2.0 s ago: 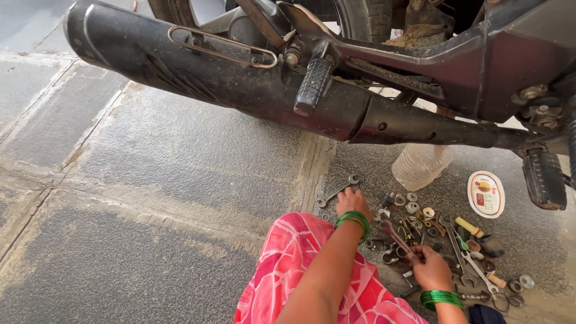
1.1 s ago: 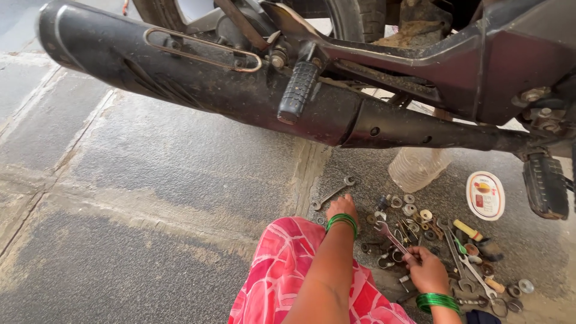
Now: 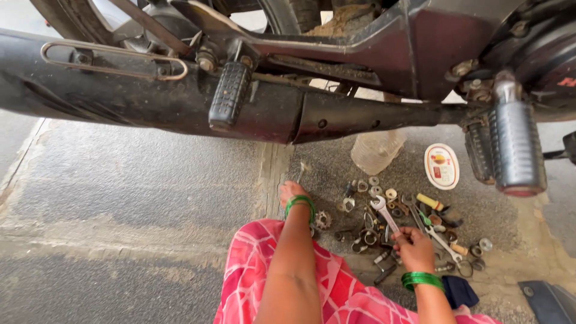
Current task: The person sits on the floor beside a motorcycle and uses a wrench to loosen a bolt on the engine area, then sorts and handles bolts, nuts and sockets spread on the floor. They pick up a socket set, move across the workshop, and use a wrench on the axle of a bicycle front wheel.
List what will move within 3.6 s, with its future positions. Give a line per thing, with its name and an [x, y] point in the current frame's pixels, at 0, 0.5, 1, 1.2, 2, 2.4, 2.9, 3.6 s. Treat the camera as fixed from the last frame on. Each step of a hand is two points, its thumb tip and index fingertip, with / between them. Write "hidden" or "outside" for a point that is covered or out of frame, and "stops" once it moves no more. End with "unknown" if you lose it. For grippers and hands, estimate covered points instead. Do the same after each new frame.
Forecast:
shiny open-ended wrench: [388, 219] [379, 212] [376, 218] [377, 216] [388, 221] [436, 239] hidden hidden
dull double open-ended wrench: [300, 176] [335, 190] [370, 228] [372, 228] [383, 226] [430, 229] hidden hidden
left hand: [301, 192]/[290, 188] [338, 202]/[339, 194] [370, 246]/[373, 223] [373, 241]/[374, 224] [372, 246]/[380, 232] [254, 226]/[262, 209] [308, 264]/[296, 248] [465, 293]/[463, 280]
right hand: [398, 233]/[396, 233] [388, 227]/[389, 231] [379, 230]/[380, 233] [381, 231]/[381, 233] [388, 231]/[386, 232] [438, 242]/[433, 243] outside [485, 287]/[477, 281]

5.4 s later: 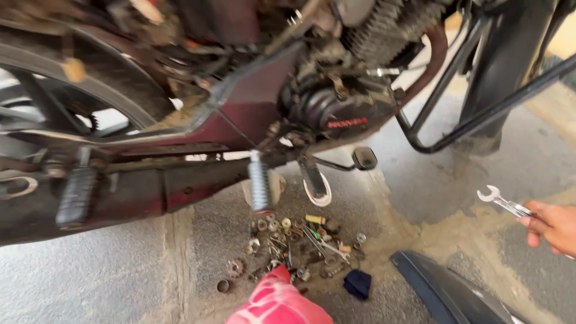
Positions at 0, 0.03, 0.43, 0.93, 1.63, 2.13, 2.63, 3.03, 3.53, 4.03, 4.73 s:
shiny open-ended wrench: [508, 205] [506, 208] [463, 238] [393, 242] [340, 258] [311, 247] [308, 247] [309, 243] [326, 244] [369, 230] [341, 253]
long dark steel wrench: [314, 242] [314, 242] [314, 242] [314, 242] [314, 242] [314, 242] [309, 234] [299, 237] [317, 244] [365, 217] hidden
handful of nuts, bolts and sockets: hidden hidden hidden hidden hidden hidden hidden hidden hidden [272, 269] [285, 259]
right hand: [520, 219]/[519, 222] [515, 225]/[515, 227] [469, 248]/[473, 253] [401, 248]/[394, 251] [342, 266]/[341, 264] [317, 256]/[318, 250] [320, 249]/[320, 243] [316, 255]/[322, 255] [320, 248]/[319, 246] [362, 231]/[366, 233] [341, 257]/[344, 246]

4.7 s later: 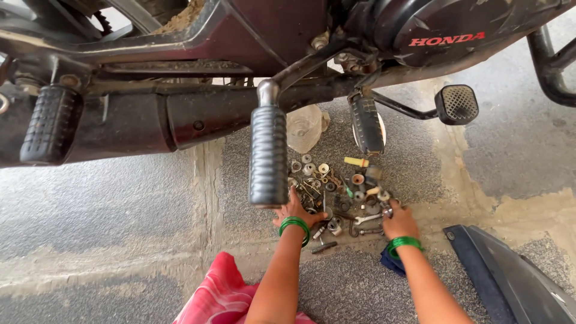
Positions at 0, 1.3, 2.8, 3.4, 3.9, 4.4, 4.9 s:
shiny open-ended wrench: [386, 207] [354, 208] hidden [291, 214] [324, 172] [310, 153] [282, 184]
clear plastic jar: [304, 129] [304, 129] [304, 129] [304, 129] [304, 129] [309, 132] [305, 188]
handful of nuts, bolts and sockets: [320, 203] [338, 221] [326, 220] [303, 211] [294, 217] [260, 190] [290, 173]
left hand: [329, 218]/[290, 187] [338, 233]/[321, 200] [316, 192]/[319, 193] [298, 199]/[313, 205] [279, 198]/[294, 201] [242, 173]/[260, 174] [282, 161]/[294, 153]
right hand: [385, 212]/[392, 200] [354, 218]/[358, 202] [337, 214]/[342, 199] [299, 233]/[301, 218] [320, 176]/[327, 166] [312, 161]/[317, 149] [323, 210]/[316, 204]

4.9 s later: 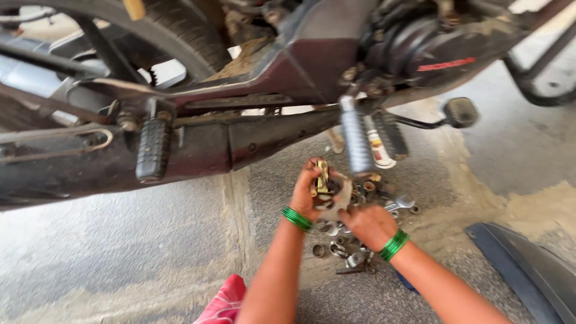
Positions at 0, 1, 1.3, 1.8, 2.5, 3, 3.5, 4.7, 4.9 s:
shiny open-ended wrench: [310, 199] [262, 267] [268, 262] hidden hidden [238, 249] [238, 249] hidden hidden
clear plastic jar: [334, 198] [258, 245] [263, 244] [271, 246] [256, 235] [256, 235] [256, 235] [246, 239] [274, 230]
handful of nuts, bolts and sockets: [322, 183] [250, 244] [254, 240] [265, 245] [214, 227] hidden hidden hidden hidden
socket spanner with thin crossbar: [374, 246] [374, 246] [374, 246] [374, 246] [374, 246] [374, 246] hidden [250, 219] [270, 238]
left hand: [316, 171]/[325, 164] [256, 250]/[253, 235] [254, 241]/[254, 229] [279, 273]/[282, 220] [203, 221]/[227, 215] [224, 213]/[227, 214] [225, 219]/[225, 218] [248, 248]/[245, 225] [247, 248]/[246, 224]
right hand: [353, 215]/[346, 211] [272, 254]/[269, 250] [286, 255]/[261, 243] [276, 262]/[281, 257] [224, 237]/[223, 226] [273, 269]/[271, 241] [338, 260]/[327, 240] [253, 222]/[249, 215] [252, 236]/[245, 226]

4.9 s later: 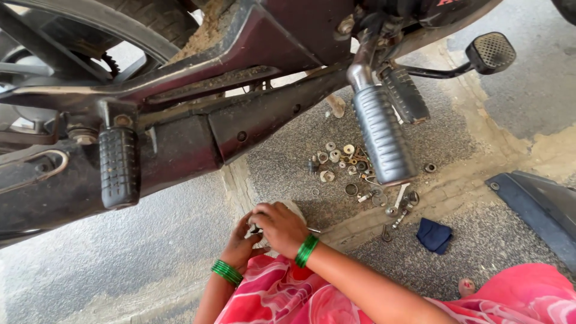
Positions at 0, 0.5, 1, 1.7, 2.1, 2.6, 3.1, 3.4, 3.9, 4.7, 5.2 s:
yellow plastic tube piece: [381, 138] [381, 138] [381, 138] [378, 163] [320, 171] [276, 208] [281, 206] stops
small bright silver wrench: [400, 198] [400, 198] [400, 198] [400, 198] [400, 198] [400, 198] [406, 185] [374, 184] [379, 195] [300, 227] hidden
right hand: [264, 226]/[255, 217] [265, 228]/[258, 223] [386, 167]/[371, 141] [367, 189]/[376, 170] [311, 211]/[314, 190] [300, 225]/[291, 218] [366, 208]/[397, 180] [360, 209]/[366, 183] [374, 198]/[379, 188] [294, 230]/[291, 220] [280, 234]/[277, 223]

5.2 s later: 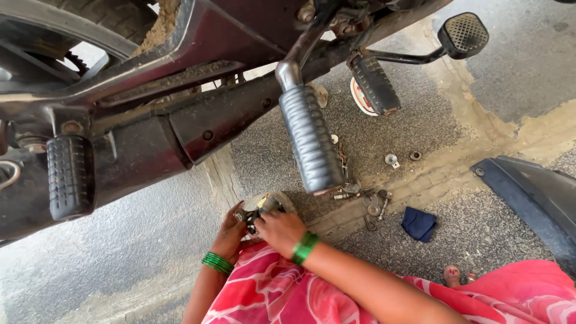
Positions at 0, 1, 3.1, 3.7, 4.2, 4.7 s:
clear plastic jar: [269, 211] [269, 215] hidden hidden outside outside
left hand: [246, 221]/[243, 201] [243, 226]/[244, 223] unknown
right hand: [262, 228]/[258, 218] [360, 185]/[356, 178] unknown

